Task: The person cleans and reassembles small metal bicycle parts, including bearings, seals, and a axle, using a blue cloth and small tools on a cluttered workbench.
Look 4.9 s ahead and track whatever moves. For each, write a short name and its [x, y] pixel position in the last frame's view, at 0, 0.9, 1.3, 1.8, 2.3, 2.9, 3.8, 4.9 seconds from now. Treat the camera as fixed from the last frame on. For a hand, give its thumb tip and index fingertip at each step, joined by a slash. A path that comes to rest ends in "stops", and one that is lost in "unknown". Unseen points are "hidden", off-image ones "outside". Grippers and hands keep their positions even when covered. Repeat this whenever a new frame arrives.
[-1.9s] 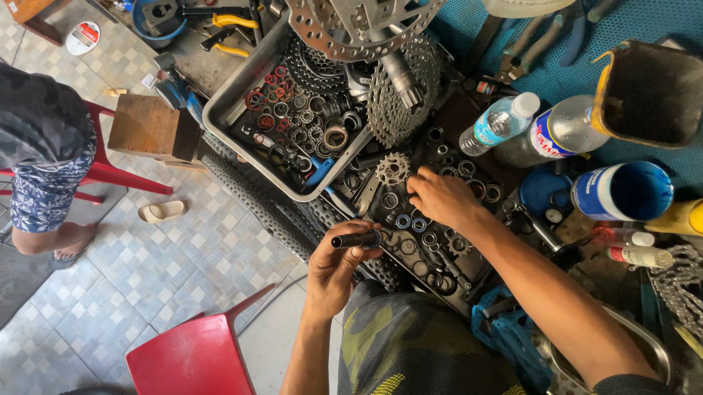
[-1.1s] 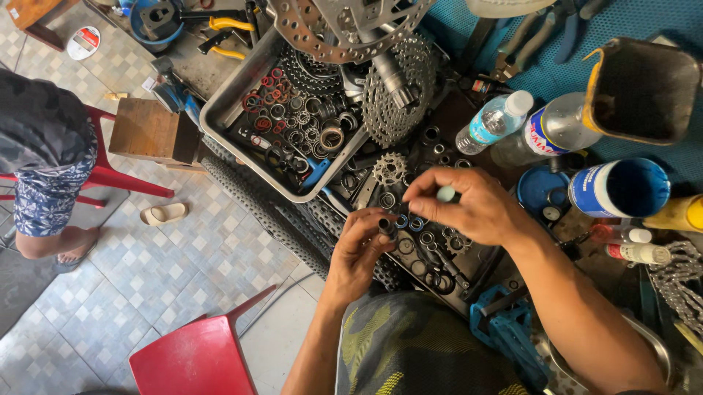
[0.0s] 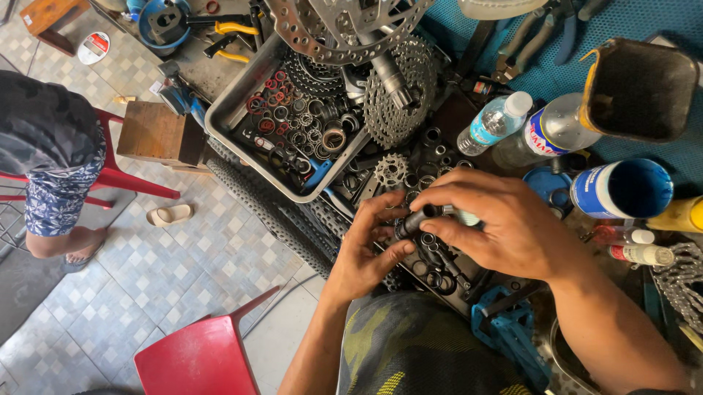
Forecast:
dark metal hub axle with collar: [413, 222] [451, 238] [455, 243] [442, 238] [430, 245] [445, 256] [443, 266] [435, 329]
teal grease syringe: [464, 217] [523, 203] [522, 198] [525, 268] [500, 305] hidden hidden [484, 314]
left hand: [414, 249]/[398, 197] [422, 315]/[413, 272] [445, 323]/[427, 280] [449, 302]/[426, 277] [454, 330]/[425, 290] [457, 337]/[429, 301] [450, 353]/[415, 306] [451, 347]/[437, 306]
right hand: [425, 230]/[418, 205] [485, 214]/[467, 197] [486, 204]/[466, 194] [473, 296]/[488, 248] [461, 329]/[470, 284] [445, 328]/[460, 302] [438, 341]/[462, 305] [444, 323]/[452, 328]

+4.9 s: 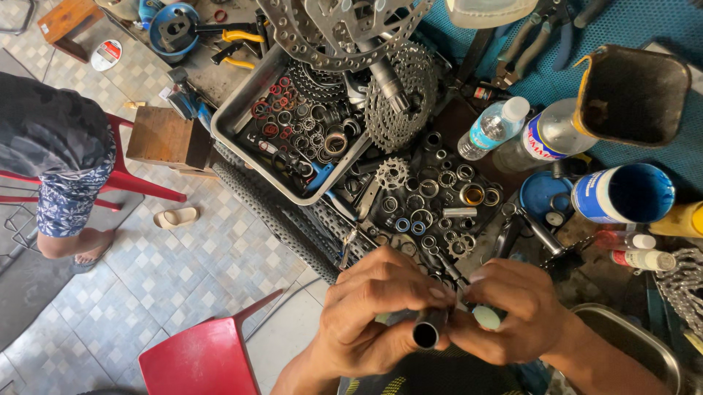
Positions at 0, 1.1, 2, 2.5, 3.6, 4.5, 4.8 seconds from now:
dark metal hub axle with collar: [429, 326] [434, 282] [430, 238] [436, 248] [414, 262] [434, 274] [431, 283]
teal grease syringe: [479, 314] [487, 297] [488, 290] [488, 286] [495, 264] [488, 279] [486, 280]
left hand: [442, 340]/[429, 302] [433, 299]/[457, 262] [458, 247]/[437, 224] [430, 243]/[441, 218] [409, 280]/[405, 254] [439, 285]/[439, 262] [448, 297]/[442, 268]
right hand: [440, 323]/[447, 327] [478, 351]/[458, 291] [448, 284]/[451, 273] [448, 321]/[467, 279] [468, 273]/[453, 250] [459, 284]/[456, 265] [450, 280]/[470, 279]

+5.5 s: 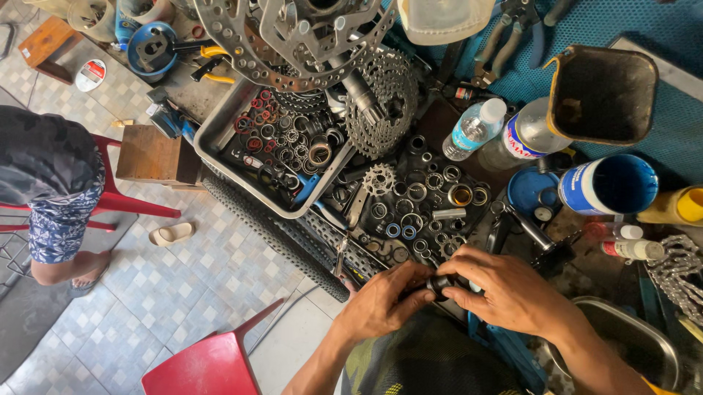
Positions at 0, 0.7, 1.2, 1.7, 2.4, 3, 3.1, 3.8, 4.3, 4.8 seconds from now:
dark metal hub axle with collar: [426, 285] [424, 280] [369, 232] [379, 188] [363, 197] [351, 203] stops
teal grease syringe: [475, 285] [501, 269] [521, 257] [532, 256] [551, 239] [572, 237] [574, 237] [529, 214] [496, 199] [496, 199]
left hand: [433, 297]/[432, 275] [433, 292]/[426, 267] [381, 228]/[375, 205] [383, 191]/[385, 171] [364, 197]/[372, 182] [419, 189]/[427, 184] [421, 190]/[428, 184] [442, 180]/[437, 175] [410, 220]/[406, 222] [414, 233]/[411, 232]
right hand: [448, 295]/[441, 272] [447, 286]/[439, 262] [489, 260]/[488, 231] [498, 257]/[500, 233] [532, 241]/[537, 197] [614, 219]/[616, 191] [617, 220]/[621, 187] [521, 226]/[524, 199] [534, 206]/[544, 177] [591, 226]/[620, 206]

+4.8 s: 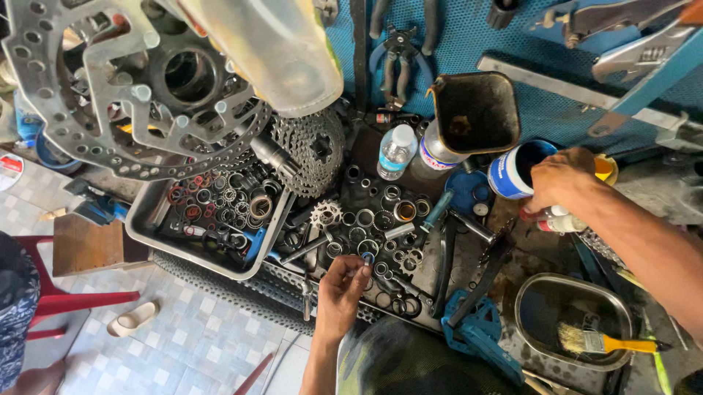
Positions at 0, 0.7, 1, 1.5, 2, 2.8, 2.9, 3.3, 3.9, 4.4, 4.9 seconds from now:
small steel ring bearing: [366, 260] [366, 269] [371, 262] [380, 265] [380, 268] [369, 272] [368, 270] [365, 270] [371, 266] [366, 265] [356, 274]
left hand: [367, 270]/[366, 269] [344, 273]/[359, 271] [364, 275]/[369, 264] [371, 277]/[377, 268] [377, 285]/[379, 276] [361, 276]/[370, 278] [360, 277]/[369, 275] [348, 277]/[361, 270] [369, 281]/[370, 271] [365, 278]/[368, 270] [339, 262]/[350, 268]
right hand: [529, 213]/[548, 188] [521, 218]/[540, 171] [469, 256]/[463, 211] [423, 302]/[394, 254] [415, 301]/[390, 251] [414, 294]/[379, 266] [413, 298]/[379, 267] [412, 303]/[394, 253] [396, 306]/[377, 250] [401, 298]/[374, 259] [409, 310]/[391, 260]

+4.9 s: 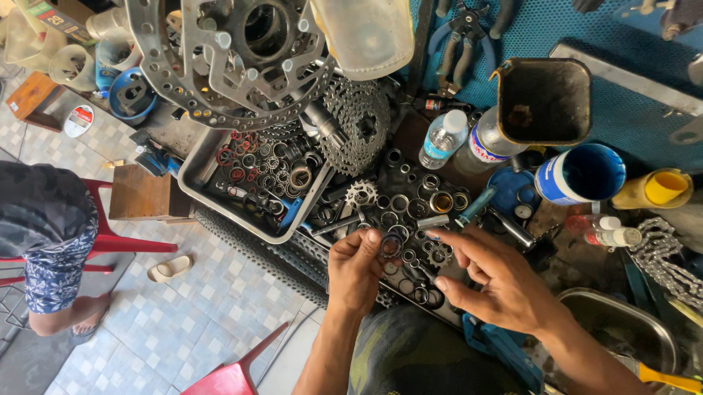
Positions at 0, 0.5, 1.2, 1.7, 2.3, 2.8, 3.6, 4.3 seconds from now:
small steel ring bearing: [390, 246] [407, 238] [397, 238] [392, 241] [388, 256] stops
left hand: [375, 231]/[385, 240] [402, 254]/[405, 242] [391, 249]/[394, 239] [369, 238]/[387, 239] [374, 258]/[379, 258] stops
right hand: [440, 288]/[429, 236] [431, 291]/[419, 227] [428, 286]/[411, 242] [496, 234]/[501, 190] [464, 206]/[463, 178] [458, 207]/[464, 178] [467, 211]/[475, 186] [457, 211]/[458, 186]

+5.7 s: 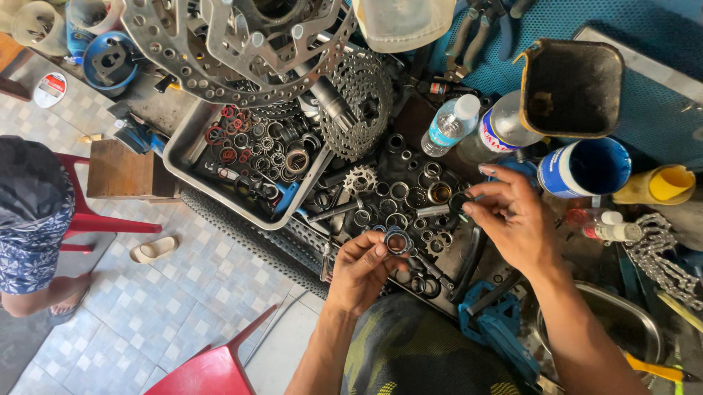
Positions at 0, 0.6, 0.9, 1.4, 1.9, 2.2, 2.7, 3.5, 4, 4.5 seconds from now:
small steel ring bearing: [398, 244] [400, 249] [400, 249] [422, 250] [429, 256] stops
thin black bearing seal: [461, 206] [476, 203] [480, 208] [455, 247] [432, 256] stops
left hand: [380, 247]/[388, 243] [381, 253]/[388, 248] [382, 253]/[391, 249] [403, 251]/[413, 249] [410, 260]/[420, 252] [410, 264]/[417, 253] [413, 263]/[422, 255] [410, 257]/[419, 251] stops
right hand: [469, 210]/[486, 169] [492, 205]/[511, 156] [494, 216]/[520, 164] [462, 262]/[484, 253] [442, 290]/[434, 284] [444, 284]/[445, 274] [454, 262]/[465, 211] [446, 260]/[451, 211] [442, 252]/[446, 209] [442, 248]/[451, 216]

